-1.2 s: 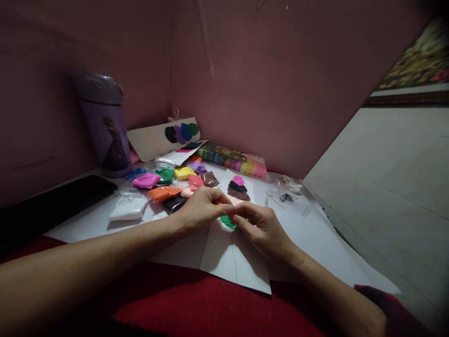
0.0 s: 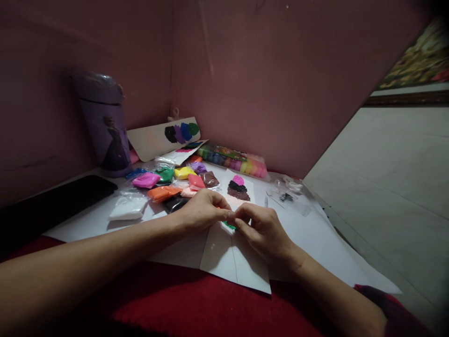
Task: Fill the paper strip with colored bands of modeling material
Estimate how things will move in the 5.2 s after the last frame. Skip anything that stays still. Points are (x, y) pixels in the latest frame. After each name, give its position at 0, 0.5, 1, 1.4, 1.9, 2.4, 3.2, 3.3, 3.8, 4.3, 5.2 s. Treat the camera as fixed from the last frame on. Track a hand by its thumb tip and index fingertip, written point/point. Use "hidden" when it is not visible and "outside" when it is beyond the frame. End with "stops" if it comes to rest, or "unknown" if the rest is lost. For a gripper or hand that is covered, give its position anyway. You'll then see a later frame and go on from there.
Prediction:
orange modeling clay piece: (231, 220) (231, 220) hidden hidden hidden hidden hidden hidden hidden hidden (230, 209)
left hand: (237, 215)/(233, 220) (240, 212)/(230, 218) (235, 219)/(231, 221) (237, 223)/(231, 221) (236, 223)/(230, 222) (236, 224)/(231, 223) (240, 222)/(229, 221) (240, 222)/(229, 221) (240, 220)/(234, 222) (239, 218)/(236, 218) (235, 195)/(229, 210)
right hand: (235, 219)/(236, 226) (235, 220)/(232, 224) (236, 220)/(238, 226) (235, 222)/(236, 228) (234, 222)/(237, 229) (232, 223)/(234, 229) (232, 219)/(231, 225) (233, 219)/(231, 225) (234, 203)/(232, 213) (229, 215)/(229, 215) (235, 208)/(237, 209)

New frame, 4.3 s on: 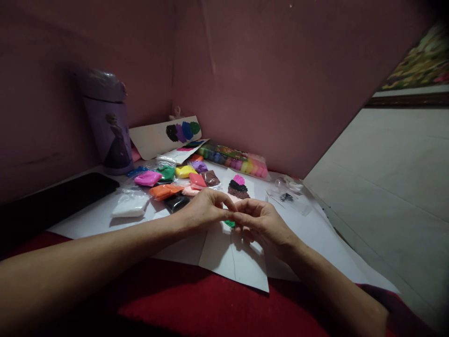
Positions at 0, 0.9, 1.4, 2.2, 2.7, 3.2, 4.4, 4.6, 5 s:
orange modeling clay piece: hidden (231, 208) (231, 210) (235, 210) (227, 218) (230, 214) hidden hidden hidden
left hand: (240, 216)/(237, 216) (236, 193)/(230, 209) (239, 200)/(234, 206) (243, 200)/(234, 209) (247, 202)/(242, 211) (246, 219)/(242, 211) (245, 219)/(241, 214) (246, 220)/(240, 215) (247, 216)/(240, 216)
right hand: (230, 214)/(230, 214) (236, 206)/(238, 208) (232, 211)/(233, 210) (237, 208)/(238, 210) (234, 212)/(232, 213) (234, 214)/(233, 217) (235, 218)/(232, 224) stops

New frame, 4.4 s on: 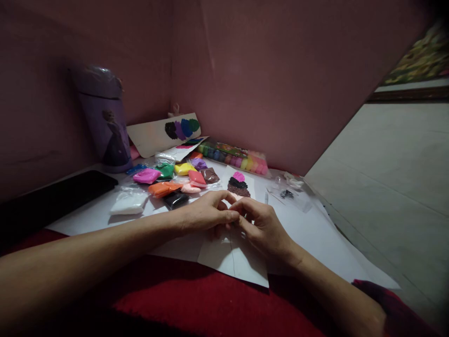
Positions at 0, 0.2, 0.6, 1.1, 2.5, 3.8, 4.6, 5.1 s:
left hand: (244, 215)/(240, 211) (245, 216)/(239, 212) (246, 212)/(239, 213) (242, 212)/(238, 212) (238, 220)/(239, 213) stops

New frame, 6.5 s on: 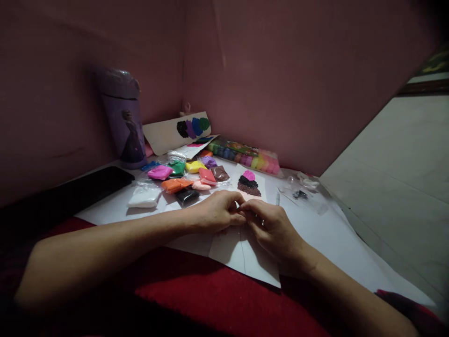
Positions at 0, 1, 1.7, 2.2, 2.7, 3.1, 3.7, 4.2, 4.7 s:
left hand: (246, 220)/(245, 215) (246, 221)/(244, 216) (248, 221)/(244, 215) (249, 221)/(244, 215) (249, 208)/(247, 209) (244, 205)/(247, 204) (246, 198)/(245, 210) (246, 200)/(246, 203) (256, 210)/(250, 214)
right hand: (246, 215)/(240, 219) (245, 216)/(237, 218) (245, 217)/(236, 218) (245, 218)/(237, 218) (248, 210)/(242, 210) (249, 207)/(244, 205) stops

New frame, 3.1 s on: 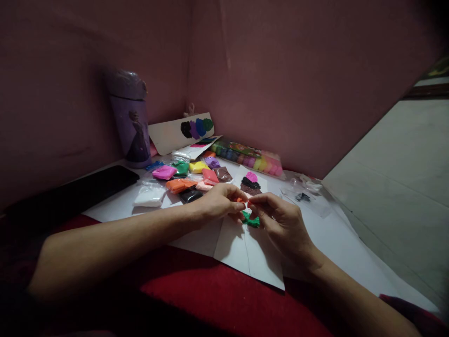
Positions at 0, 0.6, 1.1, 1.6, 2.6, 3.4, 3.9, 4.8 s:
orange modeling clay piece: (243, 200) (247, 202) (248, 204) (245, 201) (247, 203) (250, 197) (246, 200) (250, 193)
left hand: (248, 206)/(251, 205) (251, 198)/(250, 210) (250, 201)/(250, 203) (261, 210)/(255, 215) (253, 197)/(252, 210) (253, 197)/(251, 198) (254, 208)/(255, 208) (247, 195)/(248, 192)
right hand: (253, 208)/(248, 206) (251, 208)/(248, 205) (252, 209)/(248, 204) (251, 212)/(247, 207) (254, 204)/(249, 201) (258, 199)/(259, 193) (255, 203)/(257, 198) (259, 196)/(256, 196)

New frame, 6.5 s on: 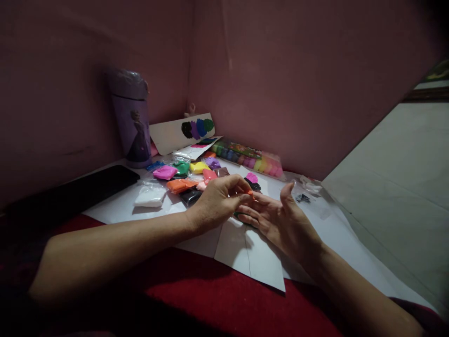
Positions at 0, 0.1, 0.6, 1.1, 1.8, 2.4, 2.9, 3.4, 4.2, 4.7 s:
orange modeling clay piece: (251, 193) (251, 194) (254, 200) (257, 206) hidden hidden (246, 198) (246, 202) (248, 207) hidden
left hand: (253, 196)/(252, 195) (251, 198)/(252, 197) (255, 215)/(257, 222) (255, 207)/(255, 208) (261, 217)/(264, 220) (250, 191)/(254, 188) (254, 192)/(252, 194) (253, 205)/(250, 199) (261, 200)/(251, 205) (263, 203)/(248, 207)
right hand: (293, 181)/(242, 194) (292, 181)/(242, 192) (291, 181)/(239, 189) (287, 182)/(236, 188) (284, 182)/(237, 188) (287, 184)/(246, 191) (254, 198)/(245, 199) (248, 208)/(243, 202) (249, 209)/(244, 211) (246, 213)/(241, 217)

